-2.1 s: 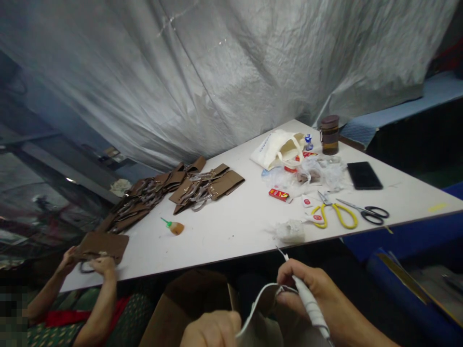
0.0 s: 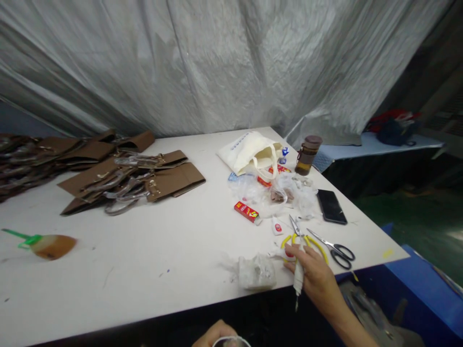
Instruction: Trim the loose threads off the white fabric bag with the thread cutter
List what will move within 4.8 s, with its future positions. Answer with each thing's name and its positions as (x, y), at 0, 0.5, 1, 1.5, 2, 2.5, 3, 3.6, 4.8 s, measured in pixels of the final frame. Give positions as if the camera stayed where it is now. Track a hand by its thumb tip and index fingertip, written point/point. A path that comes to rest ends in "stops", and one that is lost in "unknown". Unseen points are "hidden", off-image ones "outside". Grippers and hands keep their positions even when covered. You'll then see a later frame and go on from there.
white pen-shaped thread cutter: (299, 273) (293, 269) (291, 298) (276, 303) (274, 305) (273, 306) (273, 306) (279, 303) (305, 269)
small white glue bottle with red label: hidden hidden (271, 278) (256, 280) (254, 281) (254, 281) (255, 280) (260, 279) (294, 250)
right hand: (289, 262)/(286, 248) (290, 257)/(284, 245) (278, 285)/(274, 273) (271, 283)/(262, 277) (279, 281)/(260, 279) (281, 282)/(259, 279) (278, 281)/(259, 278) (272, 283)/(262, 275) (296, 255)/(296, 249)

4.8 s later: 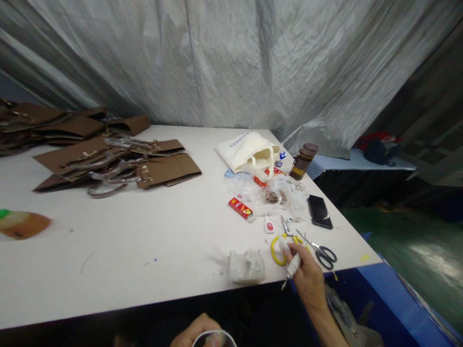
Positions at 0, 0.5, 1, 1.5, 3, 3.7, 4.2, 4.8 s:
white pen-shaped thread cutter: (293, 266) (281, 270) (320, 281) (285, 293) (274, 297) (278, 307) (283, 300) (281, 301)
right hand: (286, 252)/(286, 247) (280, 256)/(279, 250) (294, 262)/(286, 250) (260, 280)/(256, 282) (249, 302)/(248, 328) (254, 302)/(247, 325) (255, 284)/(252, 287) (254, 285)/(251, 288)

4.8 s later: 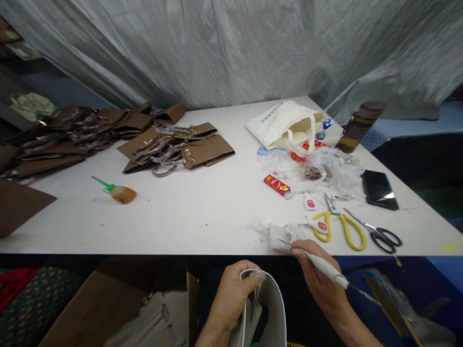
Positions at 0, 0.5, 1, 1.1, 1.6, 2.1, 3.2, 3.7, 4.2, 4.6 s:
white fabric bag: (264, 310) (264, 312) (267, 314) (267, 314) (277, 322) (254, 337) outside outside outside outside
white pen-shaped thread cutter: (326, 269) (312, 264) (306, 260) (301, 258) (295, 256) (335, 284) hidden hidden outside outside
left hand: (264, 275)/(260, 278) (265, 278)/(260, 280) (265, 280)/(261, 282) (265, 280)/(261, 283) (272, 289)/(268, 293) (253, 280)/(248, 285) (128, 322)/(129, 312) (121, 335)/(120, 328) outside outside
right hand: (296, 251)/(293, 254) (287, 261)/(282, 275) (280, 260)/(279, 276) (278, 258)/(277, 275) (278, 257)/(282, 280) (299, 267)/(288, 258) unknown

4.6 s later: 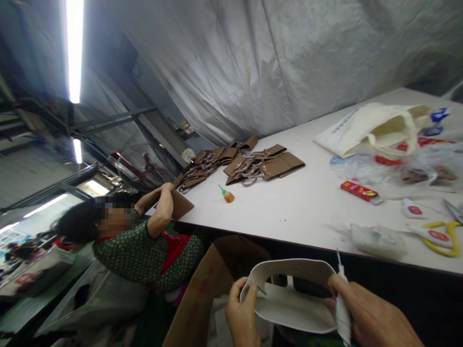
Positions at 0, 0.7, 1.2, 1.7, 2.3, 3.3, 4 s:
white fabric bag: (293, 299) (304, 301) (297, 294) (284, 279) (304, 301) (293, 280) (357, 280)
white pen-shaped thread cutter: (342, 308) (345, 309) (333, 292) (311, 265) (332, 283) (424, 295) (433, 253)
left hand: (254, 283)/(249, 280) (294, 306)/(287, 266) (297, 261)/(312, 258) (281, 241)/(286, 244) (290, 287)/(301, 267) (288, 245)/(284, 247) (355, 256)/(354, 261)
right hand: (340, 302)/(332, 298) (339, 295)/(331, 301) (320, 282)/(323, 285) (301, 261)/(304, 259) (315, 279)/(321, 277) (383, 263)/(361, 249) (392, 238)/(387, 239)

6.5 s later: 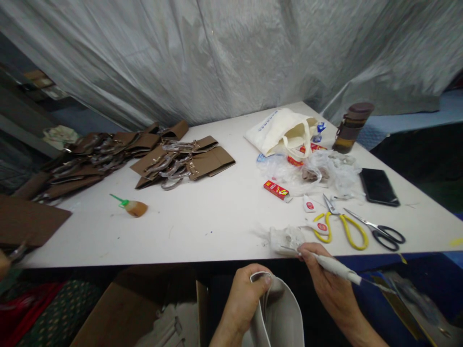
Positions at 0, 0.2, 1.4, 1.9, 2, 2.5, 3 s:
white fabric bag: (279, 312) (274, 312) (277, 318) (276, 321) (276, 323) (278, 335) outside
white pen-shaped thread cutter: (334, 267) (323, 261) (313, 265) (312, 290) (312, 330) (351, 339) (317, 327)
left hand: (272, 280)/(271, 281) (267, 277)/(263, 277) (274, 281)/(267, 278) (268, 278)/(263, 277) (269, 281)/(263, 279) (271, 286)/(265, 285) (278, 304)/(274, 299)
right hand: (303, 253)/(299, 257) (297, 248)/(293, 251) (290, 262)/(290, 279) (282, 281)/(282, 291) (279, 305)/(280, 310) (307, 310)/(290, 293) (295, 303)/(292, 301)

